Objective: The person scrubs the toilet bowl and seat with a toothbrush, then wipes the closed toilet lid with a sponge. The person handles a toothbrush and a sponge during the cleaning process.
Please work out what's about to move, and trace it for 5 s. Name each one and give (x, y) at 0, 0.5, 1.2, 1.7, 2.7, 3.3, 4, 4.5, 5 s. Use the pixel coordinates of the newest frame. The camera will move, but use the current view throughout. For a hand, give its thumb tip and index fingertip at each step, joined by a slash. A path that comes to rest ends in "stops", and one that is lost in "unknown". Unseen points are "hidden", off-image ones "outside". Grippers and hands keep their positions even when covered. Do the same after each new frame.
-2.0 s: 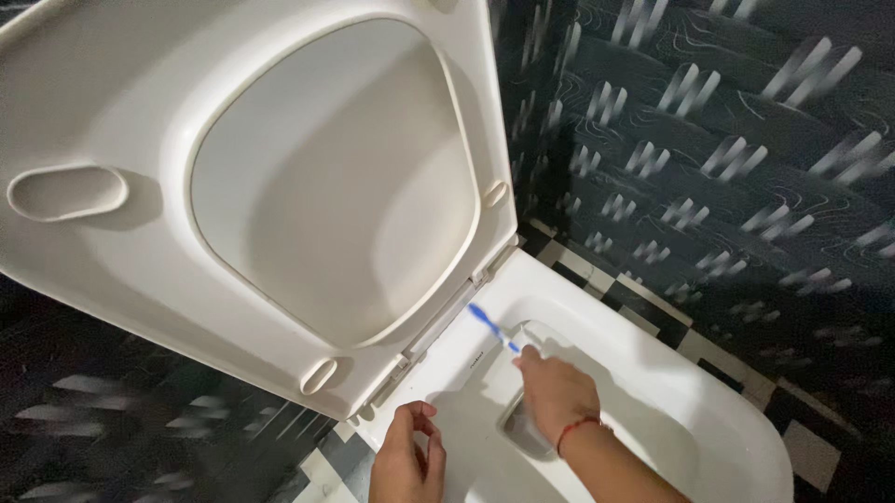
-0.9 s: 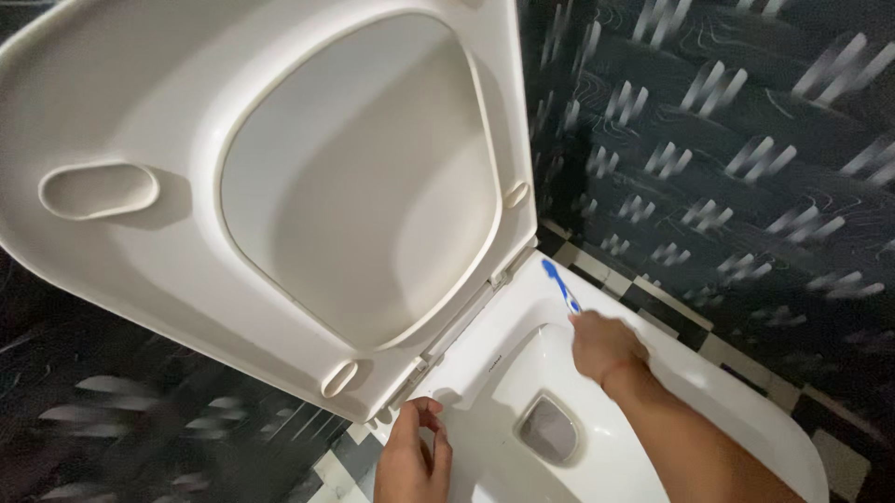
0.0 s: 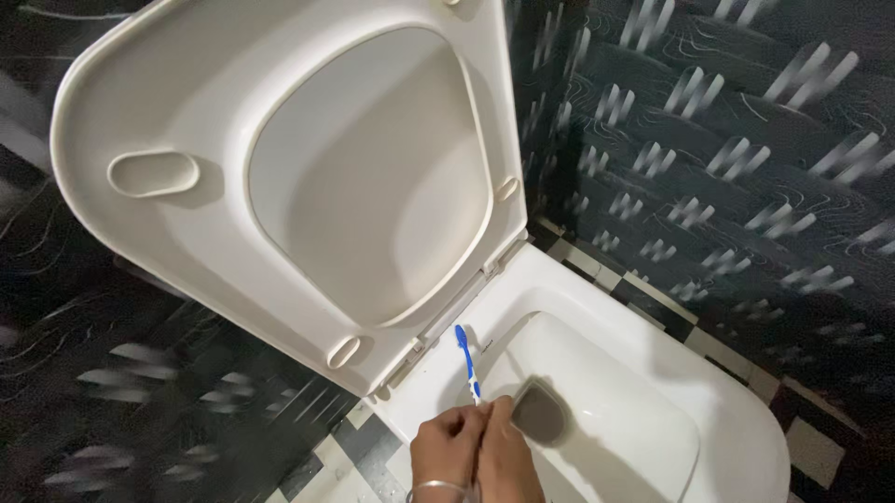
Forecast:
blue and white toothbrush: (470, 369) (445, 366) (491, 318) (437, 375) (483, 309) (415, 370) (480, 306) (418, 380) (393, 405)
left hand: (480, 409)/(477, 416) (417, 416)/(433, 377) (465, 377)/(485, 325) (419, 434)/(432, 384) (477, 354)/(473, 315) (405, 429)/(406, 378) (460, 361)/(469, 309) (404, 437)/(404, 386) (377, 468)/(379, 421)
right hand: (478, 416)/(489, 416) (551, 456)/(556, 450) (582, 433)/(584, 425) (577, 411)/(580, 407) (590, 394)/(570, 363) (599, 412)/(572, 386) (598, 424)/(567, 397) (592, 440)/(565, 409) (589, 452)/(559, 420)

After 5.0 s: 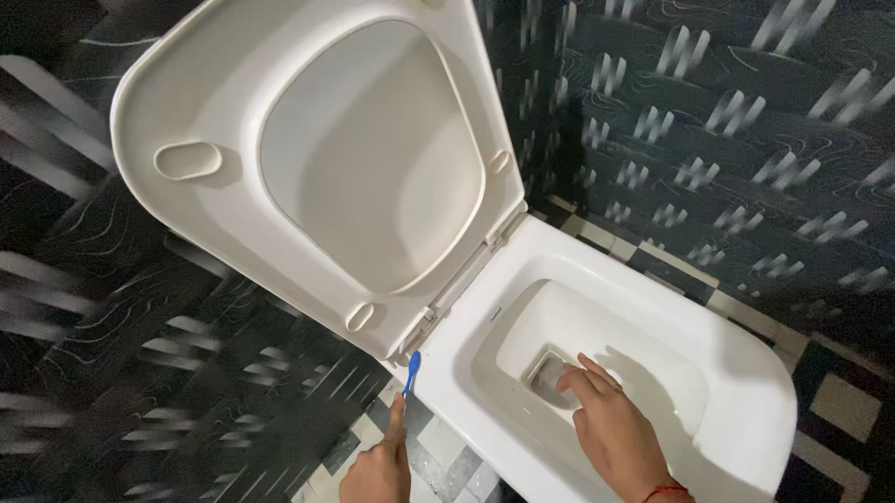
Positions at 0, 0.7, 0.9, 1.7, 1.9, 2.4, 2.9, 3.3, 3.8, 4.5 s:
blue and white toothbrush: (410, 383) (417, 372) (423, 357) (427, 369) (441, 399) (440, 390) (447, 359) (453, 380) (473, 341) (473, 295)
left hand: (399, 440)/(398, 399) (410, 426)/(406, 382) (426, 393)/(416, 366) (426, 423)/(422, 380) (429, 454)/(431, 413) (425, 448)/(427, 401) (433, 409)/(435, 366) (432, 430)/(437, 385) (454, 390)/(464, 348) (459, 312)/(446, 315)
right hand: (591, 413)/(561, 385) (586, 422)/(564, 393) (587, 417)/(564, 391) (585, 424)/(561, 397) (582, 428)/(556, 398) (579, 430)/(553, 403) (569, 427)/(546, 399) (568, 427)/(546, 400) (576, 421)/(553, 394) (584, 423)/(560, 396)

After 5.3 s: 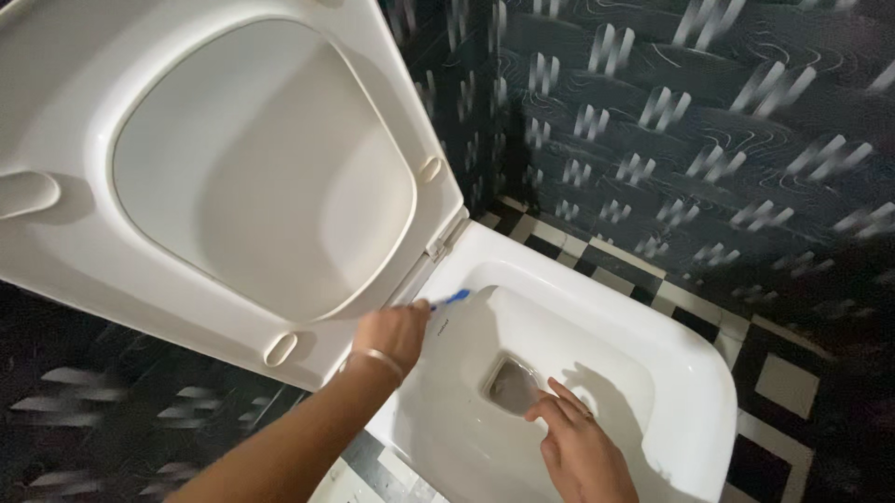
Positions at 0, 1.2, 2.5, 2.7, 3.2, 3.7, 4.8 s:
blue and white toothbrush: (441, 303) (522, 344) (526, 307) (553, 320) (581, 286) (566, 282) (587, 329)
left hand: (422, 322)/(414, 318) (500, 391)/(485, 375) (498, 413)/(481, 361) (495, 406)/(481, 360) (498, 409)/(487, 366) (495, 419)/(485, 372) (530, 416)/(526, 383)
right hand: (557, 440)/(531, 416) (515, 381)/(510, 387) (547, 332)/(547, 354) (573, 348)/(572, 368) (586, 313)/(570, 337) (569, 299)/(556, 330) (583, 356)/(560, 379)

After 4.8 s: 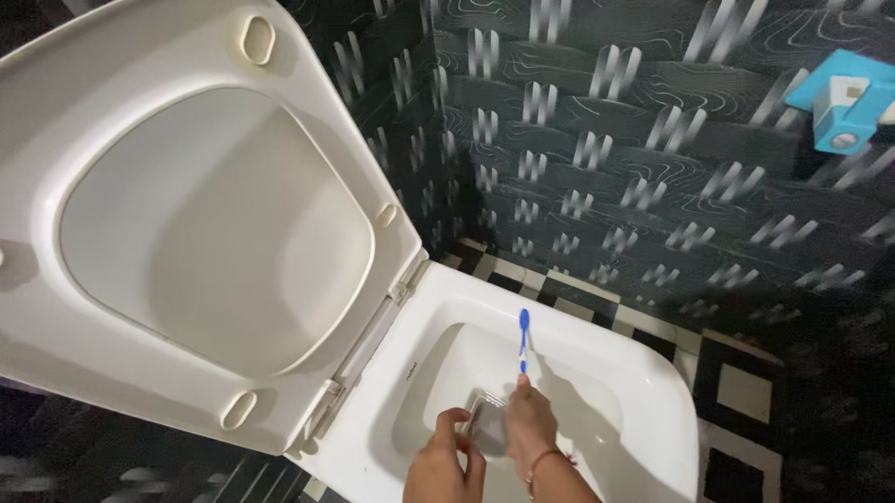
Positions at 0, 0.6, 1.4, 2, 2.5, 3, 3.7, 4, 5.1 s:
blue and white toothbrush: (523, 349) (501, 371) (473, 300) (612, 366) (481, 314) (470, 306) (634, 361) (632, 352) (479, 292)
left hand: (472, 449)/(464, 415) (477, 410)/(470, 407) (461, 331)/(468, 302) (587, 411)/(605, 372) (464, 360)/(470, 323) (466, 348)/(468, 317) (610, 402)/(628, 362) (603, 382)/(627, 350) (466, 317)/(474, 291)
right hand: (522, 377)/(505, 404) (510, 408)/(503, 435) (616, 424)/(615, 396) (635, 420)/(640, 388) (642, 430)/(650, 399) (657, 413)/(666, 392) (667, 424)/(666, 395) (669, 426)/(670, 391) (695, 426)/(677, 394)

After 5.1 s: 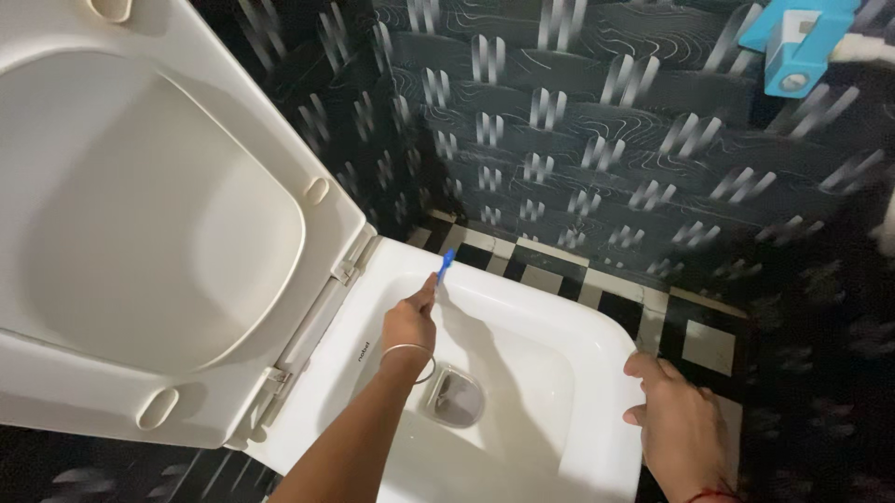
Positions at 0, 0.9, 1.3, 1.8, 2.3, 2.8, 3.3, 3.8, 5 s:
blue and white toothbrush: (439, 277) (482, 295) (604, 355) (415, 299) (487, 311) (606, 388) (619, 417) (594, 350) (600, 343)
left hand: (425, 303)/(434, 276) (470, 331)/(478, 303) (575, 391)/(594, 355) (407, 324)/(410, 302) (471, 342)/(480, 314) (583, 404)/(584, 407) (589, 420)/(586, 425) (575, 355)/(561, 379) (576, 355)/(577, 369)
right hand: (654, 406)/(638, 373) (662, 409)/(643, 377) (654, 395)/(641, 377) (647, 403)/(643, 400) (647, 402)/(637, 396) (659, 415)/(679, 397) (683, 451)/(689, 431) (678, 453)/(684, 438) (651, 469)/(674, 426)

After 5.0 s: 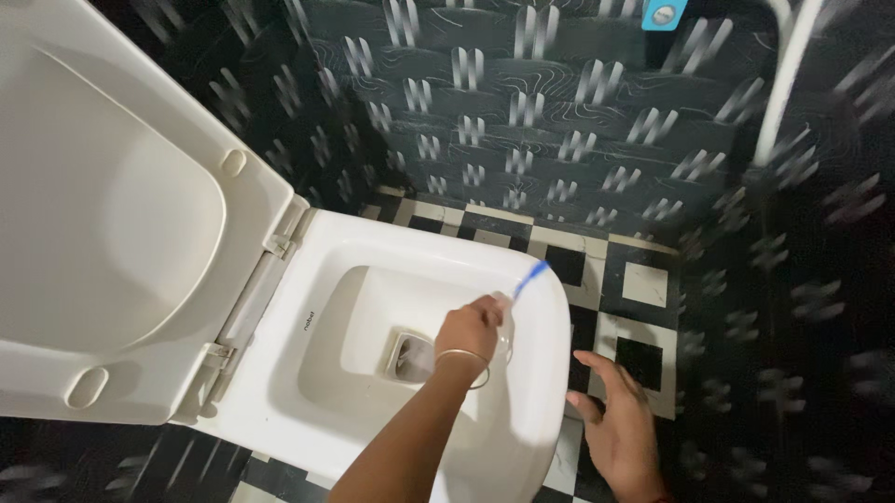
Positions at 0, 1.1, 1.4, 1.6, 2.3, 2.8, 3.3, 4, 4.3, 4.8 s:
blue and white toothbrush: (517, 291) (469, 466) (390, 455) (338, 451) (336, 474) (238, 451) (258, 495) (271, 497) (232, 470) (248, 452)
left hand: (496, 304)/(501, 318) (449, 494)/(451, 475) (371, 489)/(368, 493) (317, 485)/(319, 492) outside (218, 484)/(224, 493) outside outside outside (230, 488)/(236, 498)
right hand: (567, 395)/(586, 355) (585, 457)/(590, 413) (572, 462)/(574, 417) (563, 471)/(565, 425) (557, 494)/(559, 431) (561, 496)/(569, 436) (561, 502)/(571, 443) outside/(347, 462) outside/(337, 465) outside/(337, 478)

